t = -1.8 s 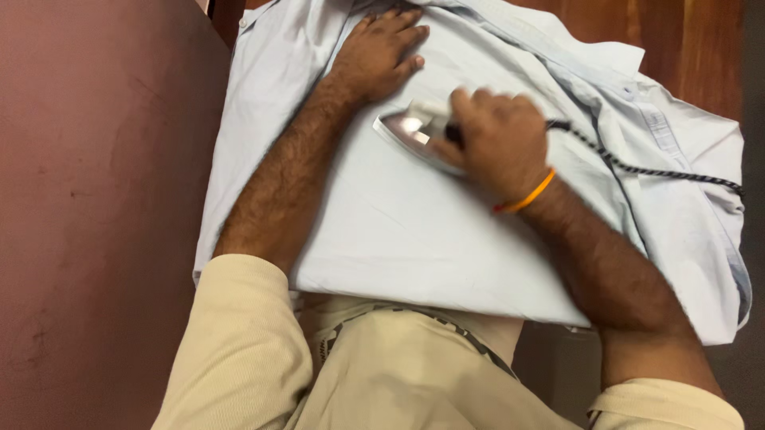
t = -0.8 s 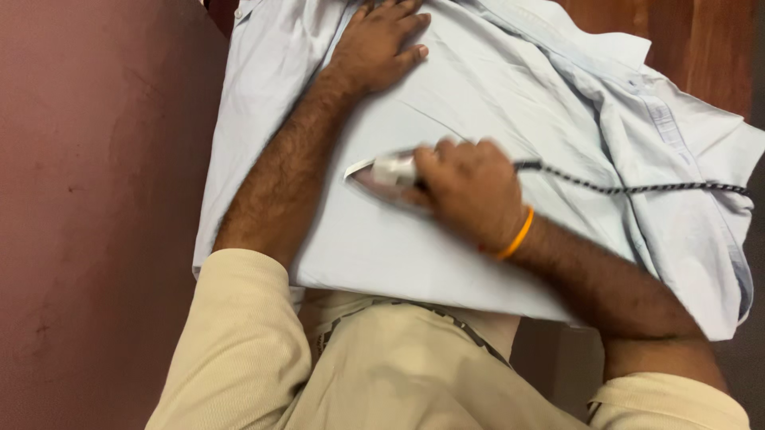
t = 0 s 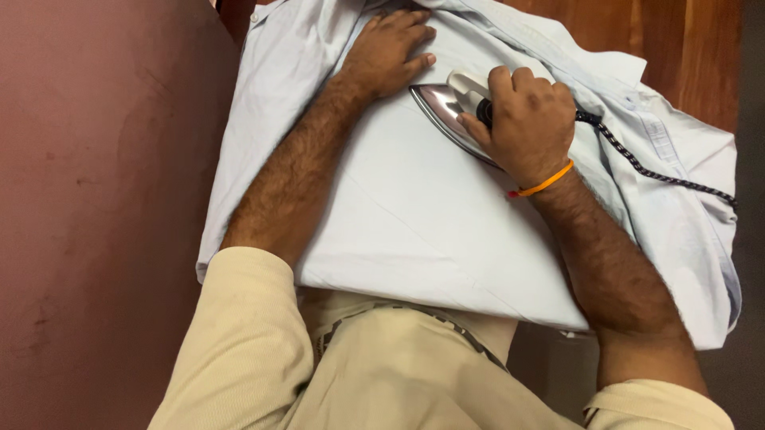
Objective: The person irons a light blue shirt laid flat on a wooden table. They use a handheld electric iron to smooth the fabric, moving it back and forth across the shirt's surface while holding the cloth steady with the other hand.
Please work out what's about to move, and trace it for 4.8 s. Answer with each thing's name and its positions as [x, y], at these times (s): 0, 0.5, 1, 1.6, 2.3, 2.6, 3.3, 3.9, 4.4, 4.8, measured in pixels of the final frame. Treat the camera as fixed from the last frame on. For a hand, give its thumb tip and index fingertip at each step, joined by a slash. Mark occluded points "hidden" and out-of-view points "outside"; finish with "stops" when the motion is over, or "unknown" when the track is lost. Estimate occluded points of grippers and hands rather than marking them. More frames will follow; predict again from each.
white and chrome electric iron: [484, 121] [412, 232] [462, 131] [410, 227] [479, 115] [451, 158] [467, 115] [434, 180] [472, 118] [461, 129]
left hand: [431, 60]/[429, 32] [428, 58]/[429, 30] [431, 59]/[429, 28] [430, 59]/[429, 29] [430, 60]/[430, 23] [430, 61]/[430, 22] [420, 56]/[418, 36] [413, 63]/[415, 40] stops
right hand: [461, 121]/[500, 90] [394, 255]/[410, 224] [442, 132]/[469, 85] [390, 247]/[413, 227] [461, 111]/[489, 46] [430, 168]/[467, 148] [445, 117]/[485, 92] [418, 191]/[452, 167] [448, 111]/[492, 84] [434, 128]/[480, 109]

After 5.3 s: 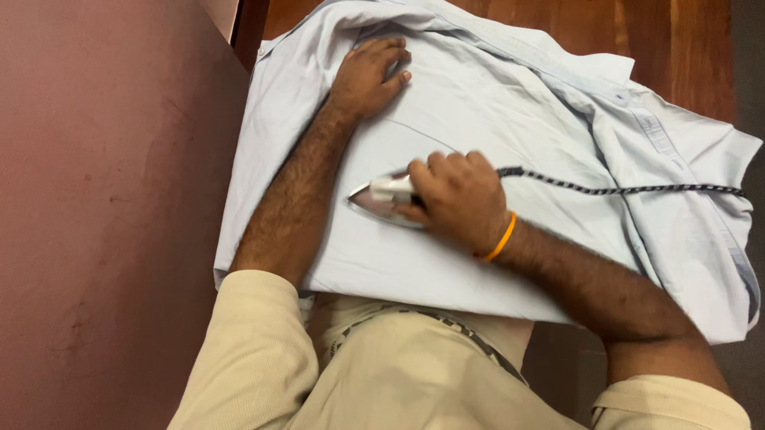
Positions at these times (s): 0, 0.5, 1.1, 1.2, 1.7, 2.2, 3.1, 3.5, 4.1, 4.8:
white and chrome electric iron: [422, 198] [474, 128] [439, 181] [440, 178] [440, 175] stops
light blue shirt: [466, 141] [466, 141] [466, 141] [466, 141] [466, 141] [526, 194] [458, 226] [454, 222] [411, 191] [411, 191]
right hand: [392, 208]/[424, 182] [447, 126]/[487, 97] [421, 188]/[445, 161] [416, 185]/[437, 147] [733, 204]/[733, 209] [723, 207]/[718, 207] [664, 240]/[697, 246] [654, 288]/[675, 293] [464, 75]/[490, 46] [410, 171]/[430, 137]

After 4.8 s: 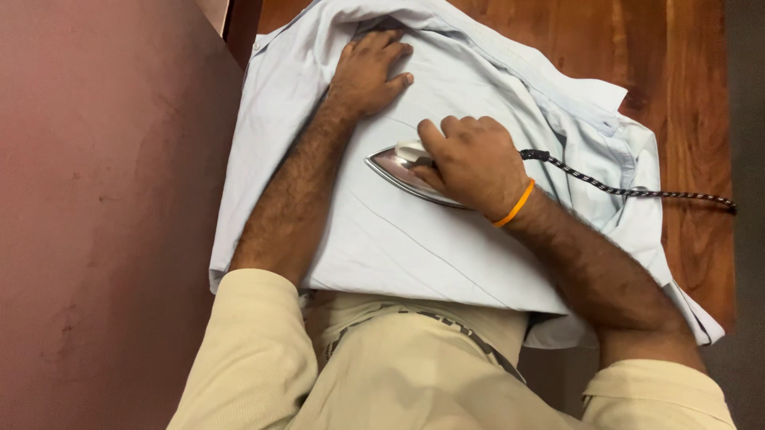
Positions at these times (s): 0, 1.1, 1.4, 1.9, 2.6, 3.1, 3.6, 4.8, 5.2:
white and chrome electric iron: [440, 173] [482, 116] [428, 191] [453, 144] [458, 151] [431, 172] [444, 161] [477, 122] [410, 217]
right hand: [414, 172]/[435, 138] [456, 126]/[484, 67] [413, 202]/[422, 165] [434, 149]/[456, 111] [438, 159]/[454, 115] [409, 173]/[432, 146] [416, 162]/[439, 113] [452, 128]/[478, 69] [392, 237]/[395, 199]

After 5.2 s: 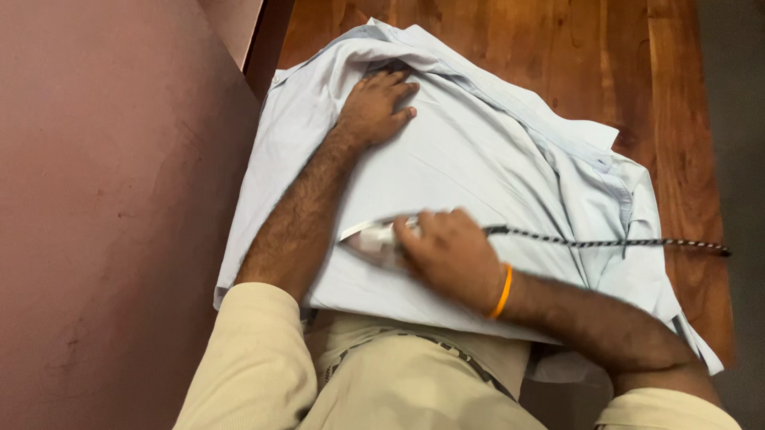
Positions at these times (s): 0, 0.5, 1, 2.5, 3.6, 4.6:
white and chrome electric iron: [412, 241] [440, 194] [451, 193] [451, 193] [443, 187] [423, 235]
light blue shirt: [448, 189] [448, 189] [446, 238] [436, 234] [456, 198] [456, 198]
right hand: [396, 259]/[400, 223] [426, 201]/[442, 167] [525, 157]/[553, 155] [598, 67]/[609, 45] [423, 208]/[421, 164] [407, 247]/[419, 217]

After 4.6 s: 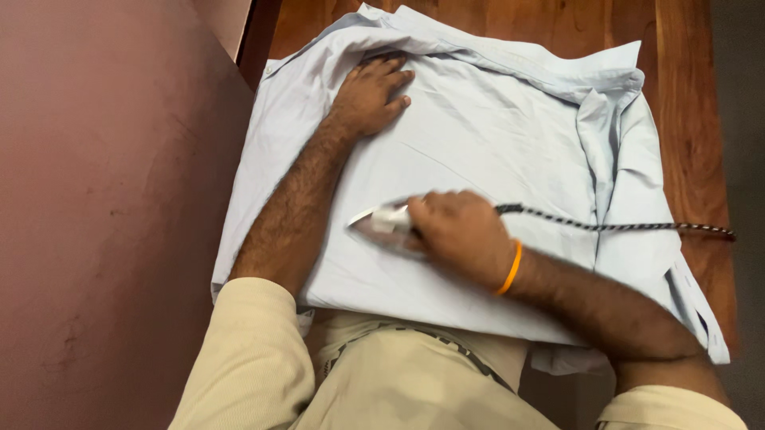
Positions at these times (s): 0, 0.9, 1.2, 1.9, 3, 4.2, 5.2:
white and chrome electric iron: [423, 228] [478, 155] [413, 246] [489, 138] [483, 142] [493, 145] [485, 153]
right hand: [406, 241]/[417, 210] [451, 156]/[484, 132] [391, 262]/[410, 236] [469, 135]/[502, 110] [463, 135]/[495, 117] [472, 140]/[504, 113] [464, 152]/[500, 126]

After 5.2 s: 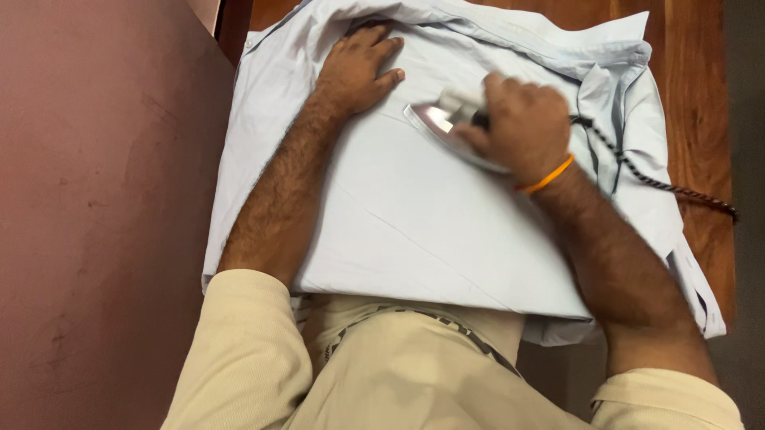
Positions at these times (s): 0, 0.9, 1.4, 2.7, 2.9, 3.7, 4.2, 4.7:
white and chrome electric iron: [480, 131] [429, 210] [502, 121] [489, 120] [498, 116] [427, 202] [498, 117] [452, 227]
right hand: [458, 132]/[496, 103] [405, 218]/[432, 194] [480, 110]/[520, 89] [461, 115]/[499, 87] [474, 109]/[510, 84] [400, 210]/[424, 187] [476, 110]/[513, 87] [432, 243]/[454, 219]

